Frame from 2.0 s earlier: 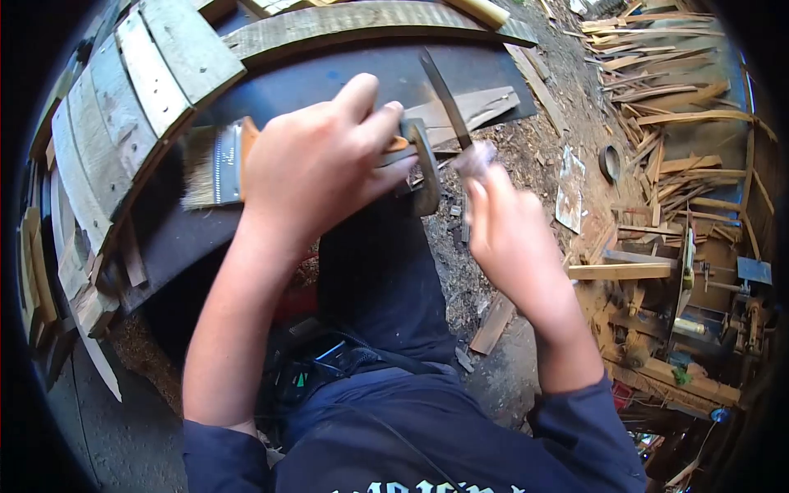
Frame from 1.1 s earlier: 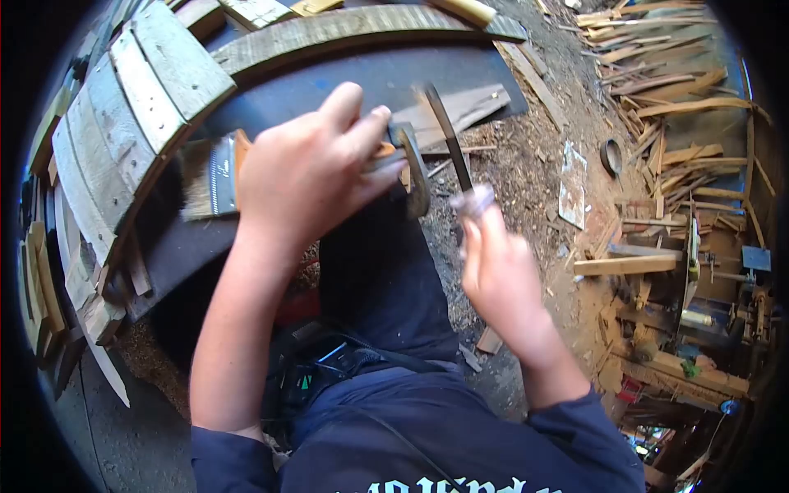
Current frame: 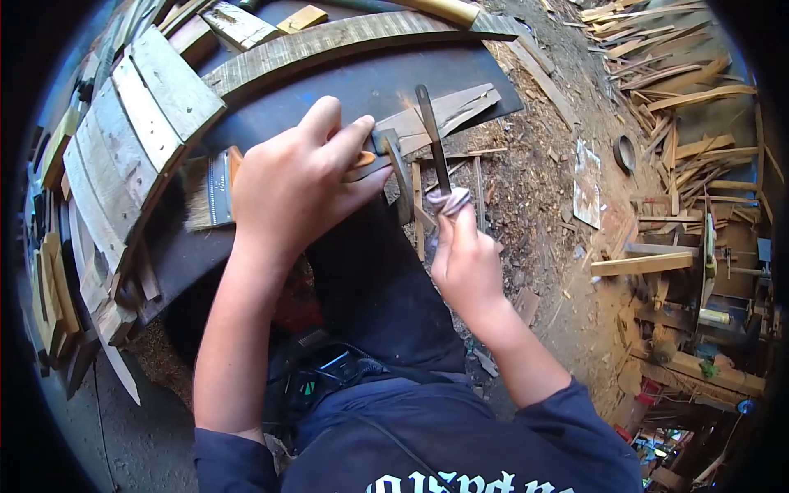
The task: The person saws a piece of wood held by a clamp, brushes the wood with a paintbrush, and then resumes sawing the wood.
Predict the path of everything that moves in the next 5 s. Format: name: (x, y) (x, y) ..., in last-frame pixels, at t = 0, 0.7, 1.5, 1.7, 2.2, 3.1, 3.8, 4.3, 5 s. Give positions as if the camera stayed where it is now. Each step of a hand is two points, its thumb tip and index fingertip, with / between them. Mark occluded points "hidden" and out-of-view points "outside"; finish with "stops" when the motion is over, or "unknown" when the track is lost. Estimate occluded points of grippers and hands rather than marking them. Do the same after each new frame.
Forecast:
hacksaw blade with cloth-wrapped grip: (441, 169) (446, 173) (445, 145) (453, 164) (448, 155) (444, 159) (437, 162) (422, 117) (421, 114)
right hand: (438, 222)/(449, 198) (447, 227)/(458, 219) (457, 199)/(461, 193) (464, 220)/(460, 202) (455, 210)/(458, 198) (450, 217)/(451, 192) (434, 204)/(445, 194) (436, 176)/(449, 168) (442, 177)/(452, 162)

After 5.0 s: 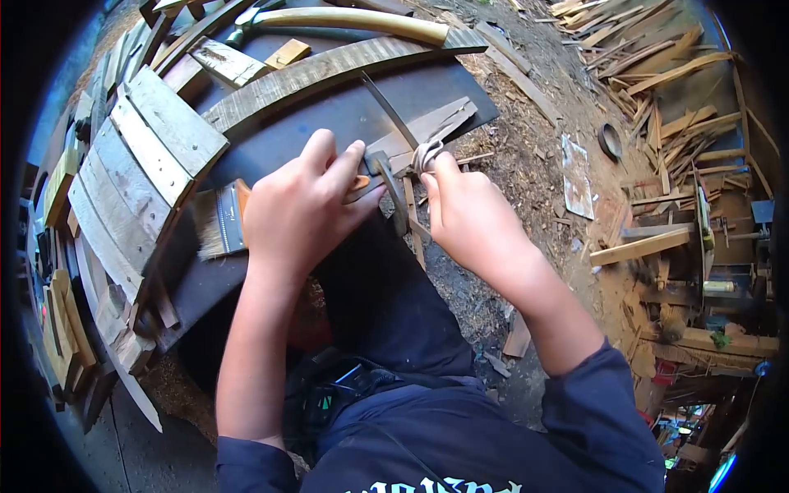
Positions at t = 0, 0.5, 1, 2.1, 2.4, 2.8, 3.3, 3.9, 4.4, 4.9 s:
hacksaw blade with cloth-wrapped grip: (407, 133) (437, 182) (414, 143) (413, 143) (406, 132) (408, 137) (437, 182) (424, 152) (433, 164) (425, 161)
right hand: (432, 188)/(439, 174) (449, 233)/(455, 216) (432, 194)/(441, 188) (425, 203)/(435, 192) (415, 179)/(425, 170) (417, 186)/(426, 178) (448, 221)/(458, 209) (445, 201)/(447, 188) (440, 208)/(443, 199) (432, 213)/(436, 202)

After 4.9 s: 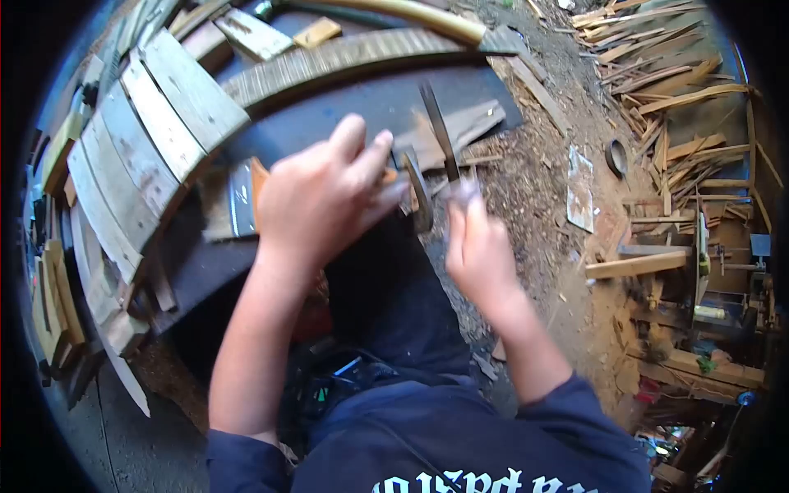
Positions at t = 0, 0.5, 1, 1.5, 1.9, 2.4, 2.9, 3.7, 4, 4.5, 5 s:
hacksaw blade with cloth-wrapped grip: (449, 160) (441, 157) (436, 144) (468, 182) (465, 170) (444, 134) (470, 175) (442, 134) (445, 141) (451, 176) (447, 149)
left hand: (396, 188)/(387, 142) (387, 183)/(390, 138) (389, 188)/(388, 142) (394, 187)/(382, 143) (395, 186)/(376, 144) (392, 187)/(373, 151) (390, 187)/(371, 148) (393, 186)/(381, 140) stops
right hand: (451, 214)/(455, 202) (448, 206)/(457, 198) (445, 197)/(456, 187) (477, 220)/(483, 212) (471, 212)/(470, 208) (459, 193)/(457, 185) (476, 221)/(474, 218) (447, 181)/(450, 171) (449, 190)/(453, 184) (453, 222)/(458, 212) (464, 194)/(463, 185)

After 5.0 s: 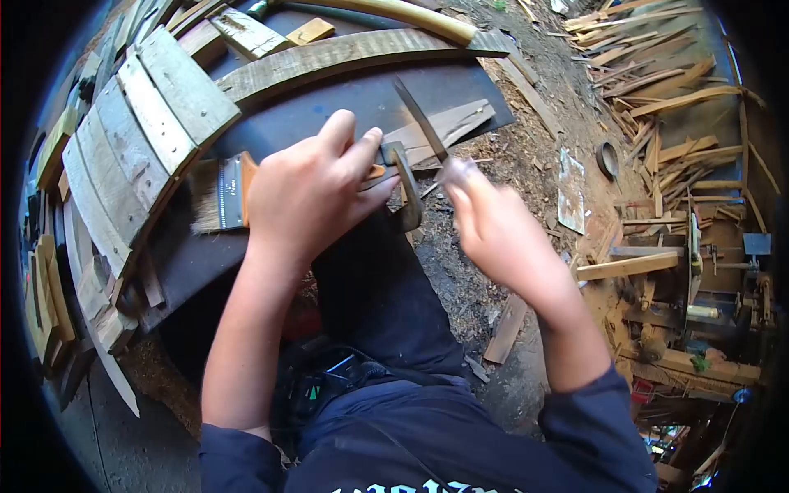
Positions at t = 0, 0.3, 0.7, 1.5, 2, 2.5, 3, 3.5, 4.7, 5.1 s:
hacksaw blade with cloth-wrapped grip: (438, 145) (445, 153) (438, 135) (441, 164) (430, 130) (450, 165) (433, 133) (457, 186) (432, 135) (451, 161)
right hand: (454, 191)/(453, 181) (459, 200)/(460, 181) (447, 178)/(446, 172) (440, 211)/(444, 199) (432, 175)/(439, 174) (463, 211)/(463, 201) (444, 177)/(446, 172) (456, 231)/(454, 214) (449, 181)/(450, 176) (467, 207)/(464, 199)

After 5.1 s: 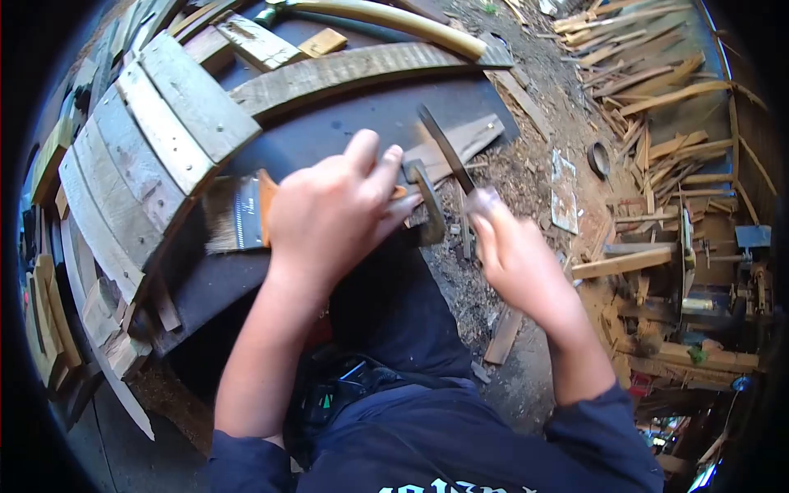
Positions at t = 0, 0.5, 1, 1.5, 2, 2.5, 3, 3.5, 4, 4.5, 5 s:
hacksaw blade with cloth-wrapped grip: (464, 176) (444, 145) (467, 194) (444, 150) (467, 183) (458, 171) (456, 180) (447, 171) (448, 160) (452, 159) (459, 176)
right hand: (480, 221)/(476, 212) (460, 195)/(462, 187) (478, 238)/(477, 228) (463, 198)/(463, 184) (482, 225)/(478, 216) (470, 219)/(471, 211) (466, 225)/(465, 218) (454, 218)/(459, 212) (469, 225)/(470, 213) (467, 200)/(464, 191) (470, 223)/(467, 213)

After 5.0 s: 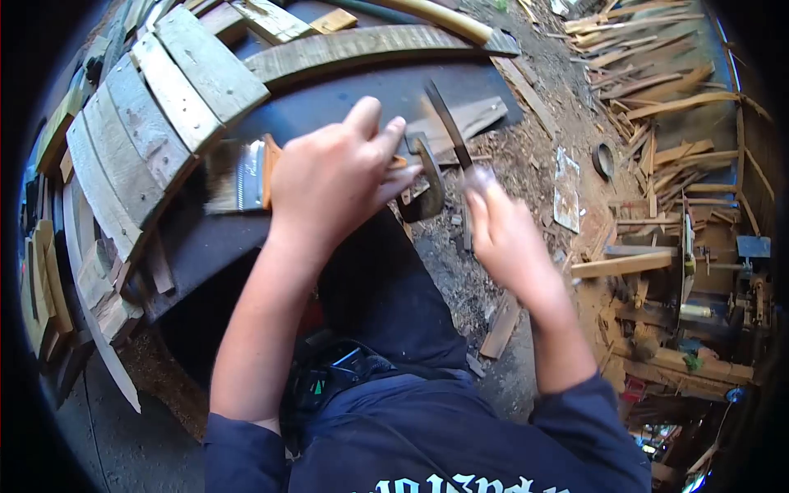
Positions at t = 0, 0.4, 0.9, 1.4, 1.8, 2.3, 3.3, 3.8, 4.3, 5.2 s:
hacksaw blade with cloth-wrapped grip: (462, 153) (466, 175) (444, 124) (465, 174) (459, 143) (457, 140) (450, 132) (462, 162) (454, 138) (453, 124)
right hand: (472, 199)/(469, 190) (468, 216)/(468, 200) (453, 175)/(458, 176) (473, 216)/(475, 211) (475, 183)/(469, 172) (469, 185)/(468, 175) (456, 175)/(445, 166) (469, 207)/(466, 191) (462, 185)/(459, 173) (456, 167)/(450, 162)

